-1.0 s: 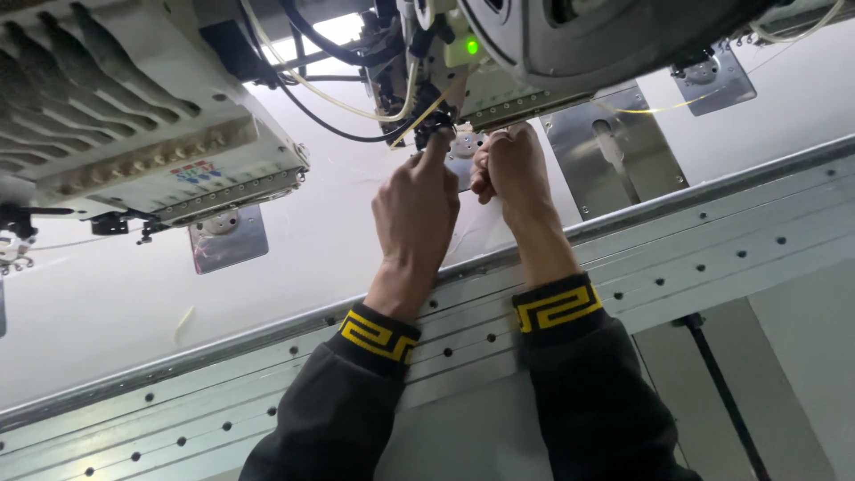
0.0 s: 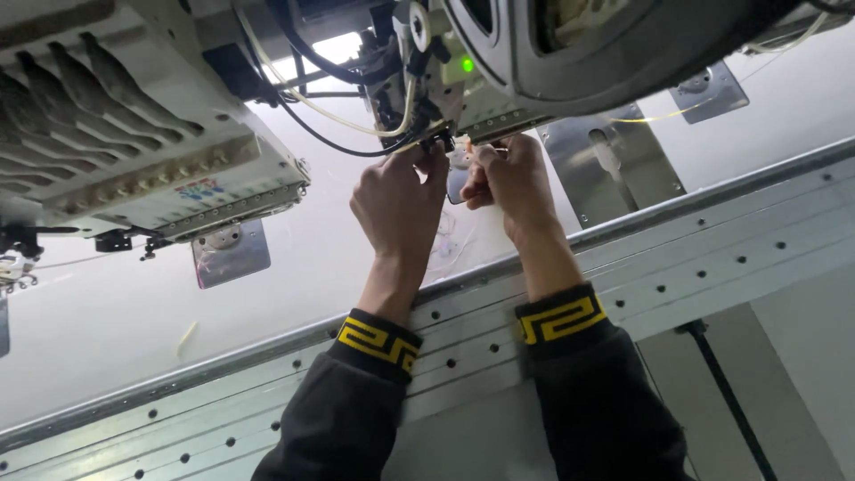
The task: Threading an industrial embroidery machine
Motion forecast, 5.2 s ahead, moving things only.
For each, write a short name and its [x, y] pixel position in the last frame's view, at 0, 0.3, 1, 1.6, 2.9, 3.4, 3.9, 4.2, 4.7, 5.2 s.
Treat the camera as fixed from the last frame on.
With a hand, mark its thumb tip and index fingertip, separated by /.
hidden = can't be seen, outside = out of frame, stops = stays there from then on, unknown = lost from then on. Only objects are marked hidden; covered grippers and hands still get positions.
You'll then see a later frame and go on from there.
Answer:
thin pale yellow thread: [468, 144] [468, 143] [479, 144] [482, 143] [471, 144] [472, 143] [472, 143] [472, 141] [492, 143] [526, 141]
left hand: [437, 149]/[429, 164] [432, 151]/[426, 170] [448, 167]/[451, 147] [441, 164]/[455, 148] [439, 173]/[452, 139] [443, 166]/[457, 143] [440, 170]/[456, 144] [438, 176]/[456, 141] [439, 173]/[445, 158] [436, 180]/[444, 170]
right hand: [479, 149]/[470, 155] [483, 144]/[474, 150] [496, 147]/[481, 151] [492, 142]/[476, 145] [493, 139]/[478, 144] [494, 141]/[484, 150] [495, 141]/[496, 149] [492, 139]/[493, 148] [507, 138]/[503, 145] [531, 141]/[519, 143]

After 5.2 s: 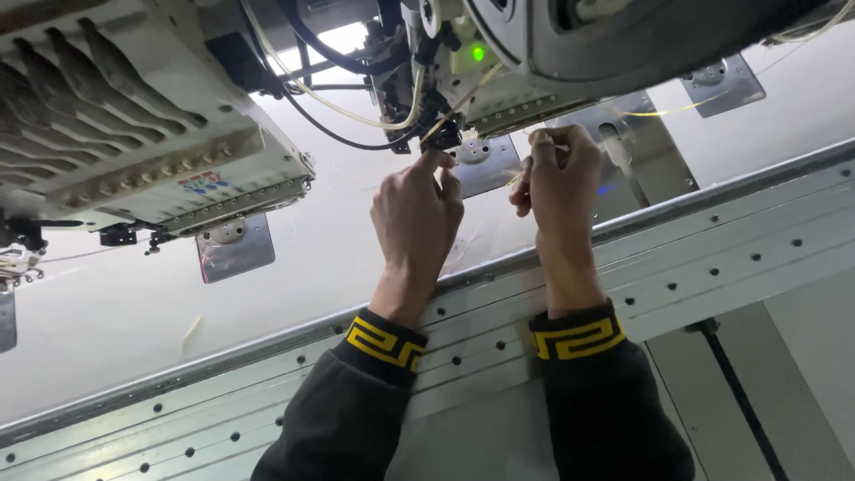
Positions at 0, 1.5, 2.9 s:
thin pale yellow thread: [537, 138] [473, 171] [477, 188]
left hand: [444, 178]/[451, 167] [461, 177]/[469, 167] [471, 164]/[469, 152]
right hand: [542, 138]/[529, 140] [476, 142]/[475, 144] [487, 192]/[485, 199]

